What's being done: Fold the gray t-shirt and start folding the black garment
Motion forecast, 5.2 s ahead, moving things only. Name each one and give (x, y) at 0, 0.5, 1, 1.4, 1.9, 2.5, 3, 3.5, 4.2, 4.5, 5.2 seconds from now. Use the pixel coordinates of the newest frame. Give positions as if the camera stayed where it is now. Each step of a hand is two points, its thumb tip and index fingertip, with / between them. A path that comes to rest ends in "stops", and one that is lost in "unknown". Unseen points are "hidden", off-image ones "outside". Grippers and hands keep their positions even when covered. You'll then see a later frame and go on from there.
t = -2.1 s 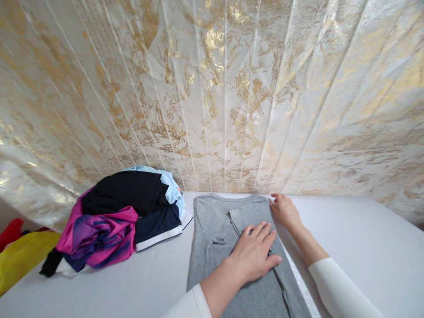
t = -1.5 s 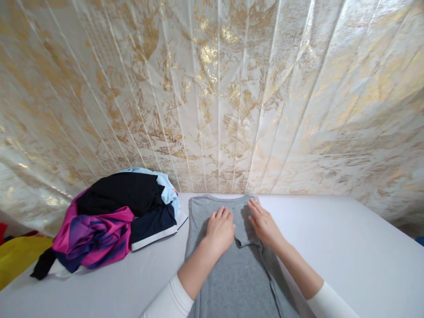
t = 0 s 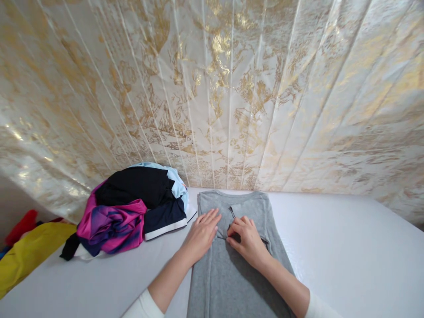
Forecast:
gray t-shirt: (238, 260) (238, 258) (241, 259) (239, 256) (239, 257) (240, 256) (238, 254) (238, 255) (241, 272) (242, 282) (238, 271)
left hand: (215, 227)/(222, 216) (226, 225)/(227, 211) (240, 239)/(236, 214) (262, 241)/(262, 234) (268, 241)/(265, 237) (268, 252)/(268, 240) (288, 266)/(278, 242) (291, 281)/(281, 251) (208, 282)/(213, 252) (209, 296)/(211, 262) (223, 244)/(226, 233)
right hand: (229, 237)/(229, 239) (255, 214)/(244, 206) (246, 214)/(246, 202) (268, 215)/(261, 208) (276, 236)/(269, 228) (276, 235)/(269, 230) (276, 203)/(270, 201) (265, 207)/(253, 200) (250, 242)/(238, 239) (272, 279)/(258, 255) (250, 239)/(244, 233)

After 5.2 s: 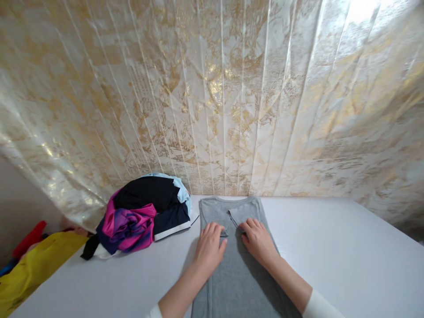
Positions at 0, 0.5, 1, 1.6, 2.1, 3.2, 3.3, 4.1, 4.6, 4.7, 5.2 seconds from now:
gray t-shirt: (237, 262) (236, 252) (238, 255) (237, 256) (236, 250) (237, 249) (237, 248) (236, 251) (235, 251) (236, 251) (239, 263)
left hand: (223, 239)/(225, 231) (229, 204)/(227, 202) (233, 221)/(240, 216) (235, 225)/(239, 226) (268, 235)/(260, 219) (242, 224)/(239, 212) (245, 226)/(244, 213) (277, 242)/(267, 223) (279, 244)/(268, 223) (279, 244)/(269, 223) (228, 232)/(225, 217)
right hand: (246, 235)/(241, 231) (246, 227)/(239, 221) (262, 219)/(257, 208) (246, 229)/(243, 216) (261, 210)/(253, 201) (245, 214)/(245, 205) (256, 206)/(254, 199) (261, 198)/(261, 202) (261, 207)/(255, 201) (260, 207)/(254, 201) (249, 225)/(251, 212)

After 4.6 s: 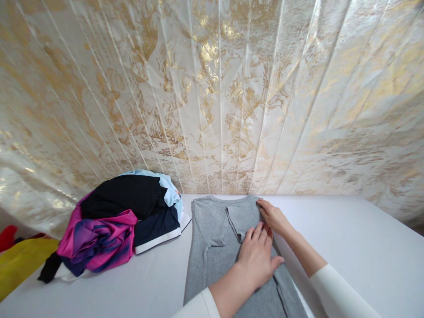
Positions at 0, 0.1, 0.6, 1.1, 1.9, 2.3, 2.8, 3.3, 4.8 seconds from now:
gray t-shirt: (234, 262) (234, 263) (238, 281) (245, 315) outside (242, 302) (235, 284) (235, 287) (239, 291)
left hand: (287, 259)/(272, 230) (287, 259)/(274, 231) (225, 243)/(222, 224) (208, 275)/(208, 249) (224, 309)/(220, 271) (223, 255)/(211, 231) (224, 235)/(220, 222) outside outside
right hand: (263, 208)/(256, 201) (262, 209)/(254, 202) (250, 232)/(252, 215) (280, 279)/(273, 248) outside/(276, 287) (254, 256)/(254, 234) (252, 222)/(248, 210) (266, 234)/(261, 243) (270, 237)/(258, 234)

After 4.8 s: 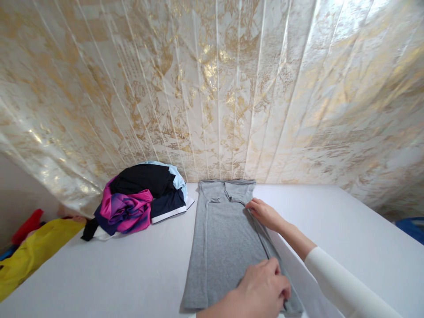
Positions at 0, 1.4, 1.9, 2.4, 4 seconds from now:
left hand: (284, 296)/(287, 297) (248, 227)/(255, 229) (257, 221)/(257, 220) (262, 245)/(270, 245) (270, 251)/(272, 238)

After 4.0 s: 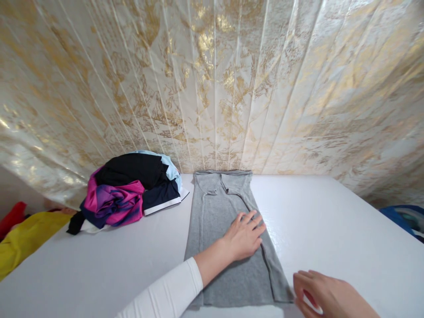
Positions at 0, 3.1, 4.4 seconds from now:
gray t-shirt: (228, 238) (228, 241) (227, 216)
left hand: (264, 241)/(267, 228) (178, 276)/(191, 281) (202, 189)/(201, 179)
right hand: (301, 294)/(302, 305) (291, 266)/(277, 263) (253, 193)/(252, 187)

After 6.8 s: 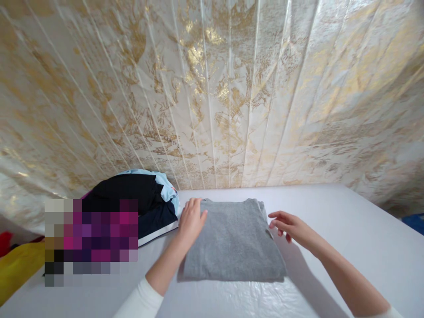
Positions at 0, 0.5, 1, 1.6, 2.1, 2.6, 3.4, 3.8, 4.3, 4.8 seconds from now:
gray t-shirt: (233, 240) (231, 241) (231, 235) (231, 237) (230, 238) (228, 238) (226, 239) (225, 246) (229, 245) (228, 247)
left hand: (206, 213)/(206, 203) (196, 205)/(196, 203) (197, 196)/(199, 191) (222, 236)/(221, 218) (230, 255)/(223, 228) (271, 248)/(266, 233) (219, 256)/(217, 231) (218, 269)/(215, 237) (206, 231)/(204, 213) (196, 206)/(198, 202)
right hand: (270, 222)/(267, 220) (255, 202)/(256, 204) (257, 196)/(257, 193) (264, 221)/(264, 220) (267, 222)/(266, 219) (263, 207)/(260, 202) (239, 241)/(241, 222) (247, 240)/(246, 222) (257, 209)/(253, 205) (252, 201)/(251, 197)

